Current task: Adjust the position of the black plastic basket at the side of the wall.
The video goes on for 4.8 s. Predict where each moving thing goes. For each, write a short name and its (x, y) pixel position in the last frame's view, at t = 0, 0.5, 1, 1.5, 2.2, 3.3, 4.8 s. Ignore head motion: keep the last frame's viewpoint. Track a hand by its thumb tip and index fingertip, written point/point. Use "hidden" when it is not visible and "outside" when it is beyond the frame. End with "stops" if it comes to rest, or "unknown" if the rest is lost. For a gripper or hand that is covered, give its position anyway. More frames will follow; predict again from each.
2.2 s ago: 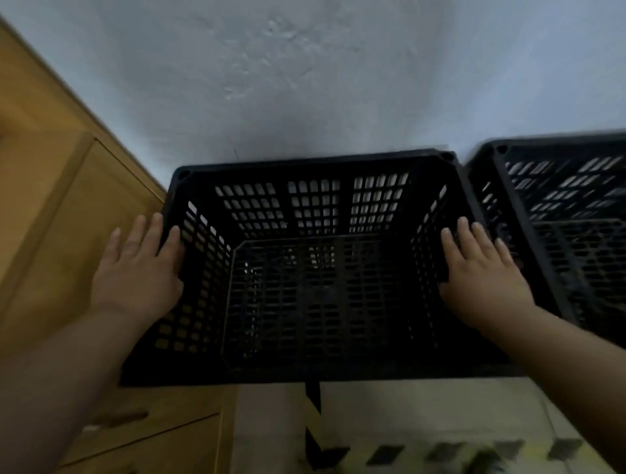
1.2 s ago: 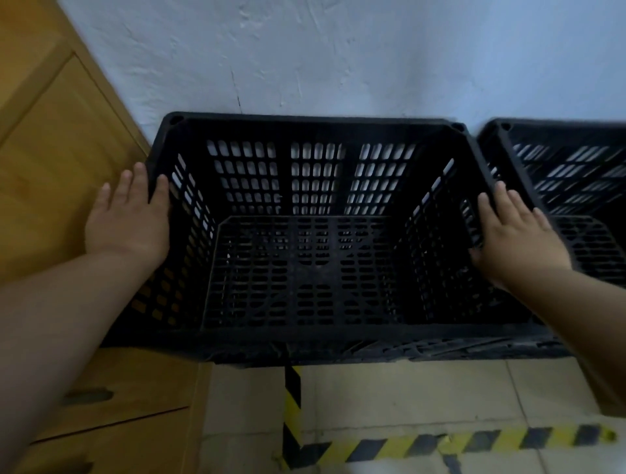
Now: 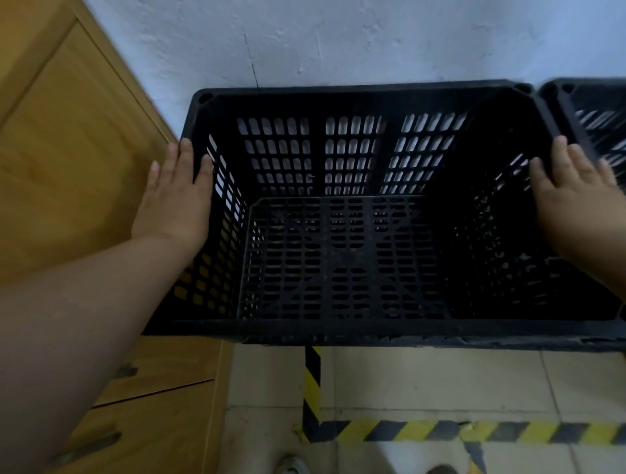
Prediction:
black plastic basket: (354, 227) (349, 229) (351, 232) (347, 235) (348, 231) (344, 239) (329, 190)
black plastic basket: (599, 122) (599, 122) (599, 122) (599, 122) (599, 122) (599, 122) outside
left hand: (186, 207)/(199, 143) (179, 210)/(191, 147) (183, 211)/(191, 145) (185, 206)/(193, 141) (186, 209)/(189, 142) (180, 239)/(189, 150) (565, 175)/(609, 112)
right hand: (540, 208)/(538, 151) (549, 210)/(532, 159) (563, 217)/(553, 160) (548, 228)/(542, 165) (540, 203)/(536, 142) (533, 194)/(541, 135) outside

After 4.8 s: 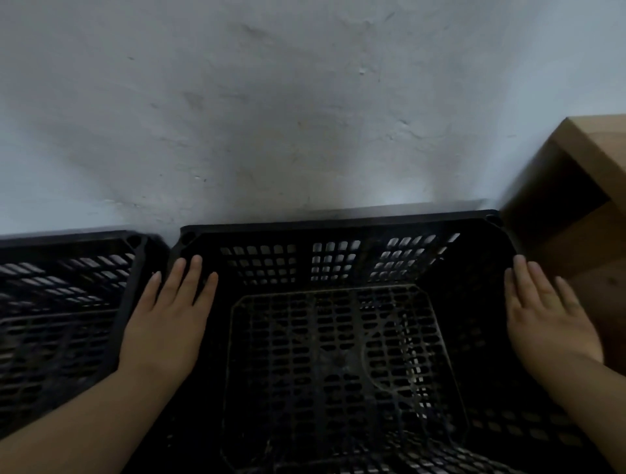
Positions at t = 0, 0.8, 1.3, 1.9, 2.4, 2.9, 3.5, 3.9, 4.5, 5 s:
black plastic basket: (342, 347) outside hidden hidden hidden hidden outside outside outside outside
left hand: (195, 319)/(211, 262) (127, 438)/(170, 355) unknown
right hand: (520, 323)/(505, 271) outside unknown

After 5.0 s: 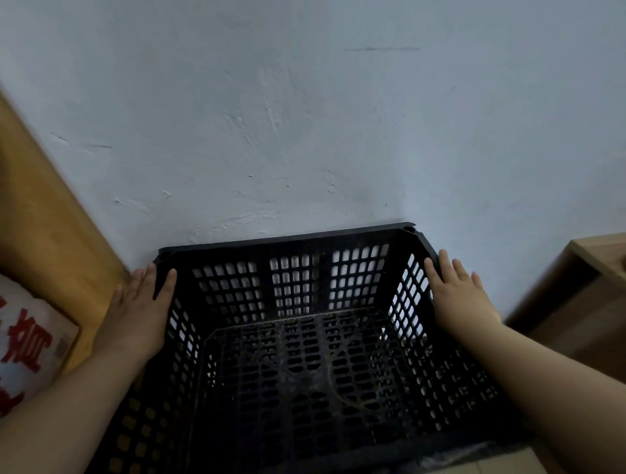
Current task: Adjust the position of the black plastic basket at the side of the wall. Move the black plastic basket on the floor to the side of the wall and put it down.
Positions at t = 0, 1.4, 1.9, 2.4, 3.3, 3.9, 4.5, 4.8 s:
black plastic basket: (308, 352) (309, 347) (305, 348) (291, 329) stops
black plastic basket: hidden hidden hidden (478, 390) (478, 390) (461, 392) (498, 414) outside
left hand: (154, 324)/(165, 263) (154, 318)/(154, 258) (163, 319)/(168, 259) (366, 271)/(353, 214) (431, 391)/(417, 362) (394, 393)/(394, 362) (415, 437)/(411, 393) outside/(458, 461)
right hand: (439, 296)/(431, 254) (455, 322)/(441, 270) (440, 297)/(432, 253) (546, 279)/(562, 244) (545, 384)/(538, 353) (521, 379)/(509, 356) (579, 400)/(557, 369) outside/(625, 411)

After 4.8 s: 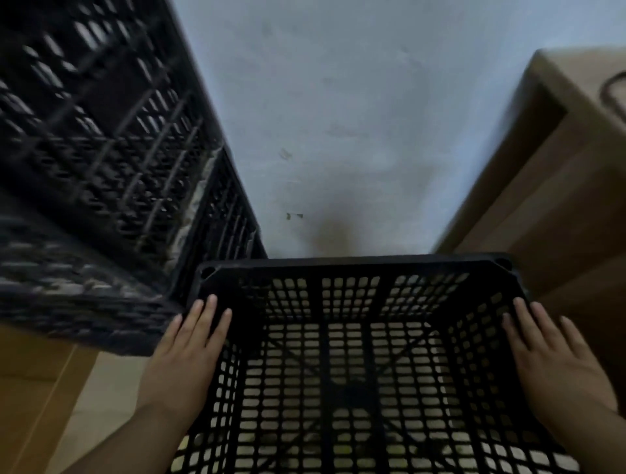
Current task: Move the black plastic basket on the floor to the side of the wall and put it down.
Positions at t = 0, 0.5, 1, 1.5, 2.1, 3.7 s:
black plastic basket: (350, 381) outside hidden hidden hidden hidden
left hand: (186, 388)/(220, 322) outside unknown
right hand: (532, 376)/(508, 325) outside unknown

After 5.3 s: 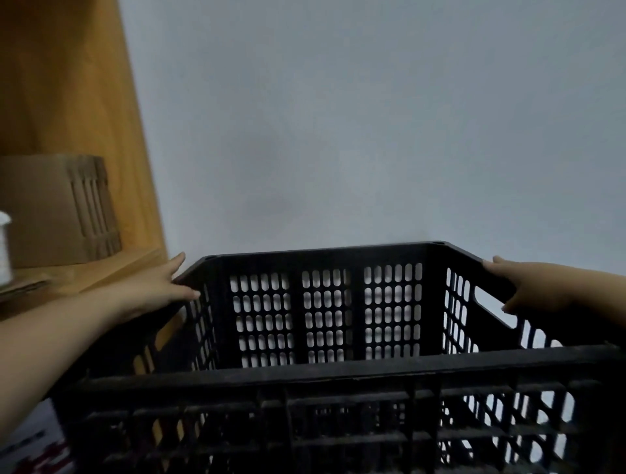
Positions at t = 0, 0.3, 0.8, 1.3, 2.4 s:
left hand: (196, 298)/(188, 252) (175, 313)/(197, 261) (175, 312)/(199, 261) (166, 317)/(196, 262) (186, 317)/(204, 260)

